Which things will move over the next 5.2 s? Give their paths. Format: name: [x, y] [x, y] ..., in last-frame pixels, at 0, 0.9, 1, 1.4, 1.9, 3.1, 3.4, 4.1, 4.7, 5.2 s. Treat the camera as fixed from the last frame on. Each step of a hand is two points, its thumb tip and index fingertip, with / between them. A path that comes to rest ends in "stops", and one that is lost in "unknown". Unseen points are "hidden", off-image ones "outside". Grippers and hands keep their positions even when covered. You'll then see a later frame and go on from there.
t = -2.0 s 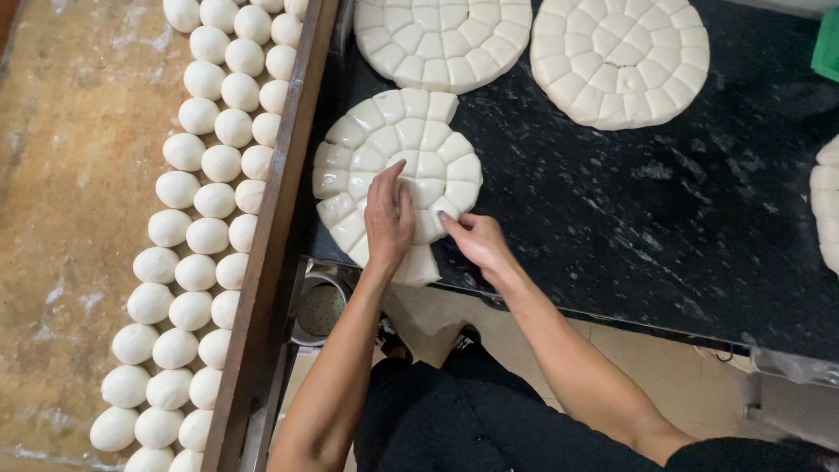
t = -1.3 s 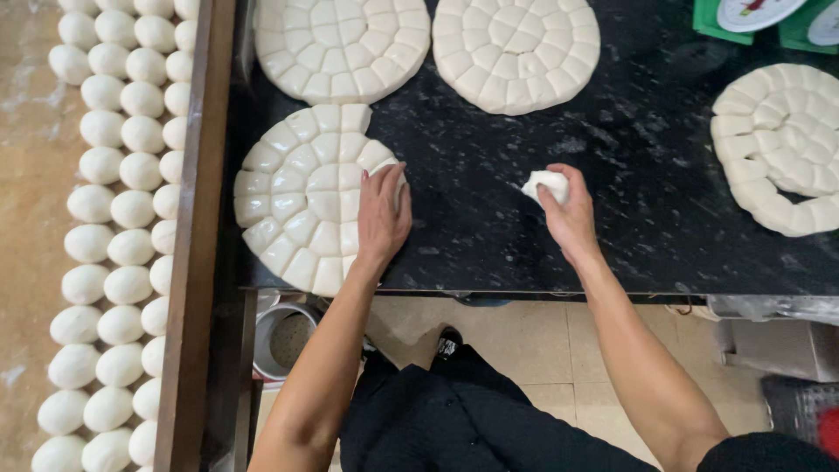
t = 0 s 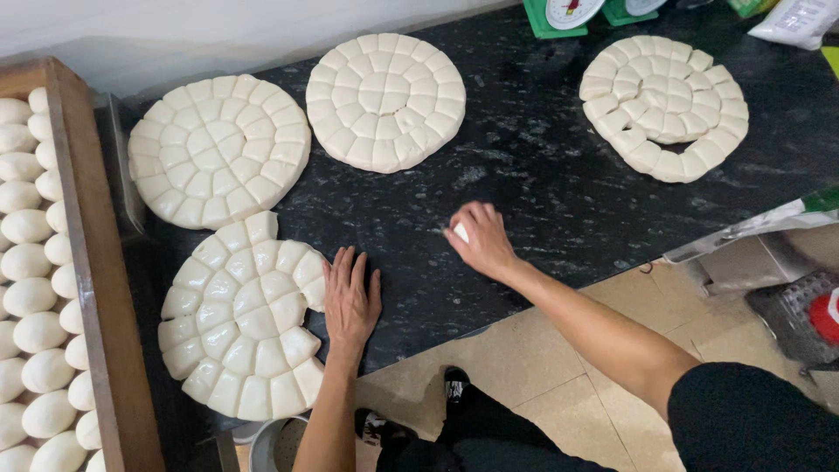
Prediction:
white dough piece: [464, 232] [441, 260] [463, 244] [444, 245] [470, 232] outside outside outside stops
white dough piece: hidden hidden hidden hidden [285, 194] [285, 194] [285, 194] [285, 194] [315, 195] [419, 217]
white dough piece: hidden hidden hidden hidden [267, 209] [267, 209] [267, 209] [267, 209] [292, 203] [402, 239]
left hand: [375, 271]/[362, 252] [377, 275]/[365, 256] [382, 277]/[367, 256] [384, 278]/[367, 257] [381, 283]/[354, 256] outside outside [13, 184]/[4, 159] [296, 251]/[278, 229] [372, 254]/[349, 215]
right hand: [447, 234]/[454, 226] [427, 268]/[430, 258] [445, 249]/[453, 240] [429, 252]/[433, 244] [456, 235]/[462, 224] outside outside [318, 176]/[325, 180] [314, 185]/[321, 176] [413, 214]/[422, 198]

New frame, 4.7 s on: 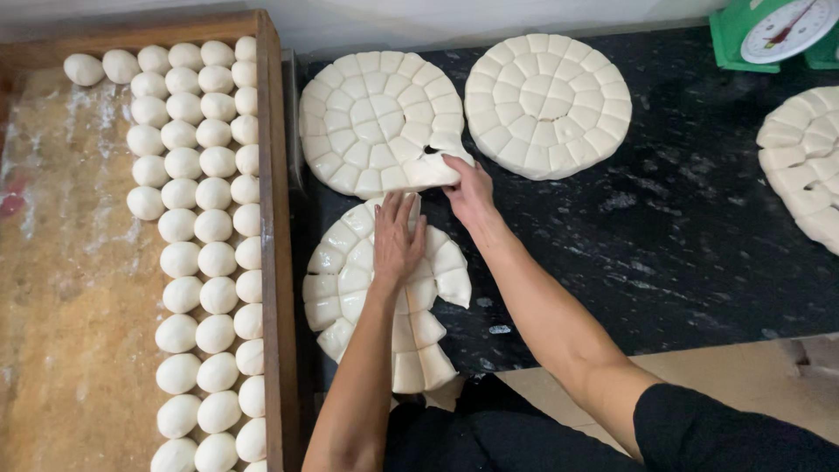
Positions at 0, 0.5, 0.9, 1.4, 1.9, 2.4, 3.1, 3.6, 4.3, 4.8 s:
white dough piece: [446, 168] [554, 213] [540, 231] [570, 203] [565, 205] [548, 207] [569, 234] [580, 235] [27, 74] outside
white dough piece: [421, 172] [529, 230] [497, 236] [475, 210] [471, 216] stops
left hand: [423, 219]/[411, 194] [502, 239]/[486, 195] [512, 249]/[502, 223] [491, 219]/[480, 186] [425, 213]/[416, 190] [426, 214]/[417, 190] [417, 210]/[408, 186] [239, 154]/[216, 131] [84, 137]/[85, 128] [69, 137]/[68, 122]
right hand: [449, 159]/[453, 151] [549, 208]/[559, 194] [535, 225]/[532, 212] [543, 190]/[566, 193] [534, 195]/[557, 194] [524, 203]/[544, 200] [550, 234]/[562, 225] [570, 249]/[588, 221] [50, 87]/[10, 42] [55, 62]/[31, 32]

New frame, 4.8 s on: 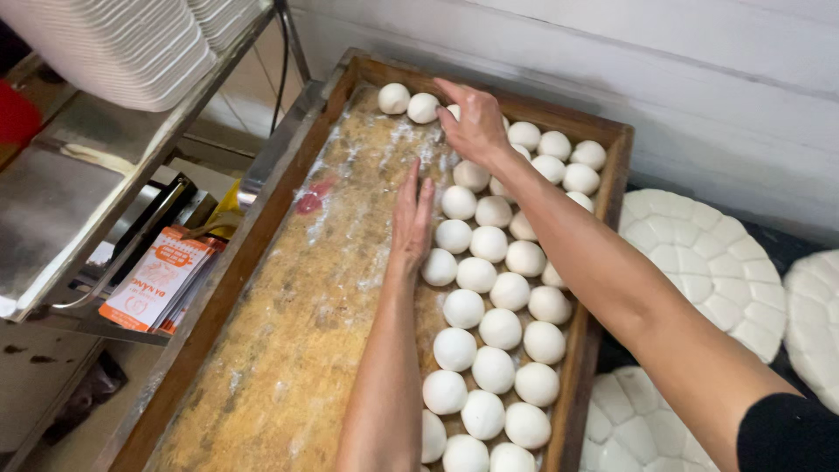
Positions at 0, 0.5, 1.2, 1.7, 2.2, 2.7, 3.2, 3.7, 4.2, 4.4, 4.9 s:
white dough piece: [748, 425] [748, 425] outside outside outside outside outside outside outside outside outside
left hand: [429, 184]/[416, 160] [614, 209]/[599, 182] [743, 439]/[726, 398] [738, 442]/[727, 407] [742, 445]/[729, 415] [748, 444]/[733, 415] [744, 439]/[726, 411] [744, 438]/[728, 410] [743, 437]/[728, 411] [742, 435]/[728, 411] [766, 414]/[758, 388]
right hand: [440, 110]/[438, 81] [793, 342]/[791, 326] outside outside outside outside outside outside outside outside outside

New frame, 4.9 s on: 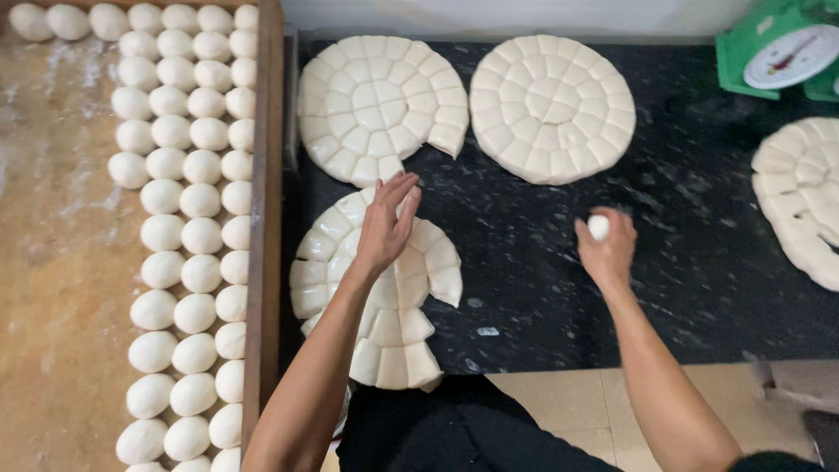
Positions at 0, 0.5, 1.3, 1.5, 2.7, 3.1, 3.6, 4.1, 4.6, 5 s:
white dough piece: [599, 227] [338, 109] outside stops
white dough piece: [446, 286] [446, 286] [446, 286] [446, 286] [449, 289] [547, 254] [547, 266] [546, 267] [528, 276] [499, 261]
left hand: [415, 194]/[416, 178] [13, 136]/[17, 122] [6, 131]/outside outside [400, 241]/[397, 218] [410, 243]/[396, 217] [410, 248]/[401, 223] stops
right hand: [579, 223]/[595, 214] [339, 130]/[340, 90] outside [91, 25]/[85, 12] [440, 286]/[449, 281] [535, 251]/[548, 241] [529, 263]/[546, 257] [529, 267]/[542, 260] [515, 271]/[528, 263] [479, 265]/[493, 256]

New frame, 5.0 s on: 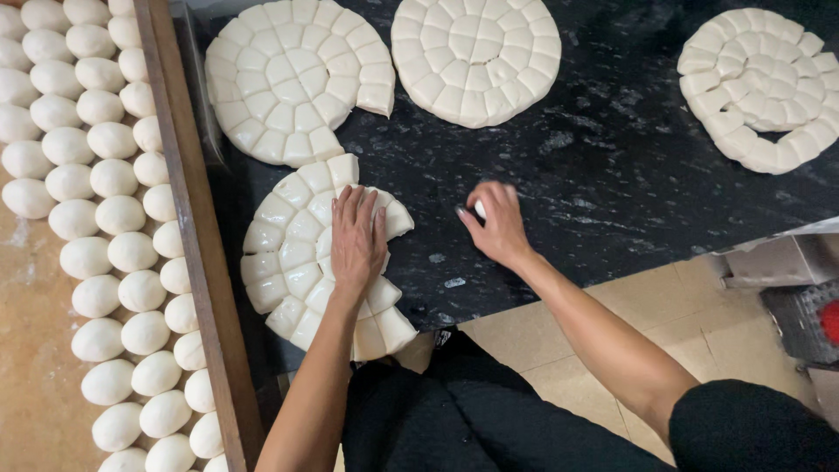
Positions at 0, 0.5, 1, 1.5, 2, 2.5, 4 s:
white dough piece: [481, 208] [481, 202] [498, 205] [528, 181] [148, 102] [6, 87] outside
white dough piece: [400, 219] [400, 219] [400, 219] [400, 219] [400, 219] hidden [529, 187]
left hand: [382, 214]/[374, 192] [381, 212]/[372, 191] [377, 209]/[369, 189] [291, 172]/[266, 152] [87, 162]/[58, 148] [91, 155]/[53, 144] [367, 206]/[364, 182]
right hand: [462, 217]/[473, 205] [461, 208]/[473, 198] [481, 207]/[490, 196] [513, 193]/[533, 161] [141, 127]/[113, 81] outside [516, 185]/[519, 177]

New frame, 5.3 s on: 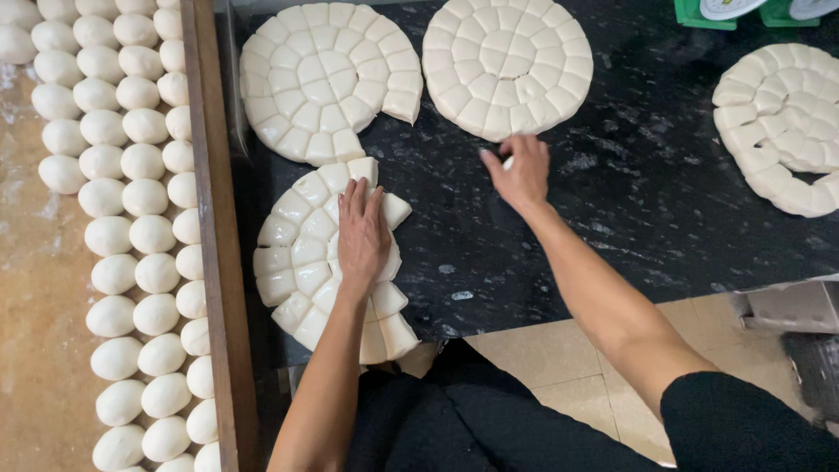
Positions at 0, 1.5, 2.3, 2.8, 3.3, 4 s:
white dough piece: [509, 163] [503, 163] [516, 204] [25, 75] outside outside
left hand: [378, 213]/[379, 189] [375, 212]/[376, 186] [223, 166]/[212, 131] outside outside [222, 123]/[213, 89]
right hand: [485, 155]/[504, 152] [481, 156]/[499, 154] [507, 218]/[522, 186] [66, 101]/[34, 51] outside [373, 190]/[387, 186]

